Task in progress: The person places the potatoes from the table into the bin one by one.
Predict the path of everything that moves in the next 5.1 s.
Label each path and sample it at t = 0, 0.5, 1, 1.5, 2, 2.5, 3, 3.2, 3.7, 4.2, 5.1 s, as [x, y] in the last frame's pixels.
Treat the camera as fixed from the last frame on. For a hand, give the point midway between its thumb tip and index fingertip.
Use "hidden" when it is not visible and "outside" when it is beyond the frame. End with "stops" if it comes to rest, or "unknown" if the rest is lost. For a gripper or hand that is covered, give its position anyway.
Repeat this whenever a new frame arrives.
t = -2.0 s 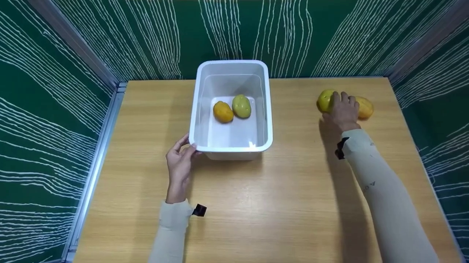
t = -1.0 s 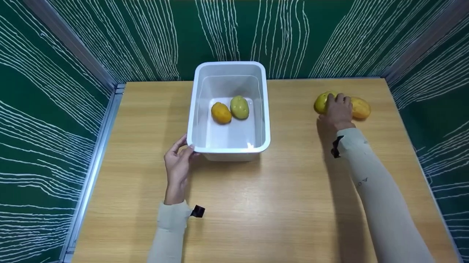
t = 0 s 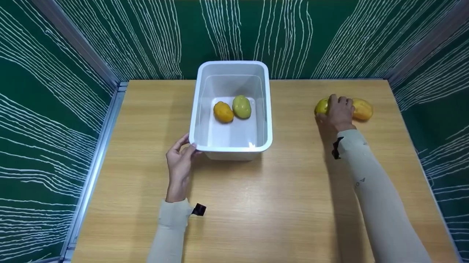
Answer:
yellow-green spotted potato: [326, 107] [325, 110] [324, 112] [319, 102] [308, 90] [294, 80] [278, 74] [270, 74] [252, 77] [237, 82] [221, 108]
right hand: [333, 105] [332, 107] [331, 109] [325, 99] [317, 88] [302, 77] [285, 71] [277, 71] [259, 75] [244, 79] [226, 105]

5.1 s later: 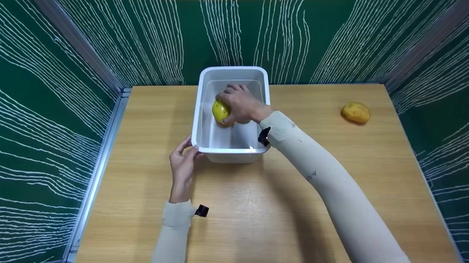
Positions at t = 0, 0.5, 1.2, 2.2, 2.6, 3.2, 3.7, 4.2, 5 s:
yellow-green spotted potato: [222, 112] [220, 124] [221, 128] stops
right hand: [227, 109] [225, 124] [227, 129] [232, 124] [239, 111] [269, 99] [295, 96] [325, 100] [357, 110]

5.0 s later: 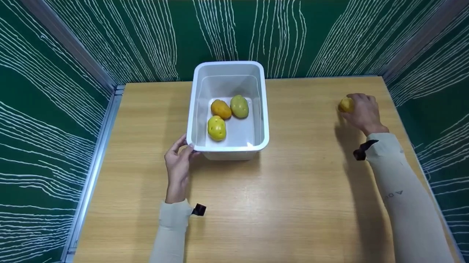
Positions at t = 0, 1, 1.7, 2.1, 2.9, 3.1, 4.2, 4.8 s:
large golden-yellow potato: [353, 106] [355, 105] [350, 108] [349, 109] [340, 95] [336, 93] [316, 85] [304, 81]
right hand: [355, 103] [363, 106] [360, 107] [359, 109] [351, 92] [346, 90] [325, 84] [313, 80]

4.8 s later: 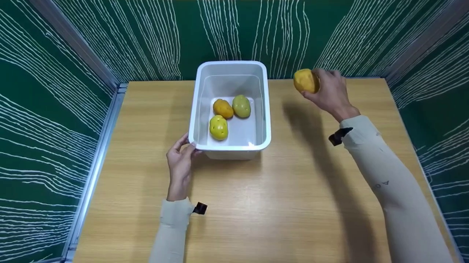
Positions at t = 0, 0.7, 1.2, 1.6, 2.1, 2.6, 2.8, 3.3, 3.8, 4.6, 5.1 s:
large golden-yellow potato: [307, 82] [292, 78] [283, 76] [276, 75] [266, 75] [257, 79] [253, 81] [246, 88] [241, 95] [236, 101] [235, 109]
right hand: [315, 81] [301, 78] [293, 75] [286, 74] [276, 74] [266, 77] [263, 80] [255, 87] [250, 94] [244, 100] [241, 107]

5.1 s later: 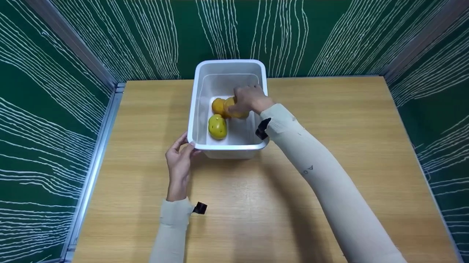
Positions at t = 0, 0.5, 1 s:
right hand: [240, 106] [240, 113] [241, 116]

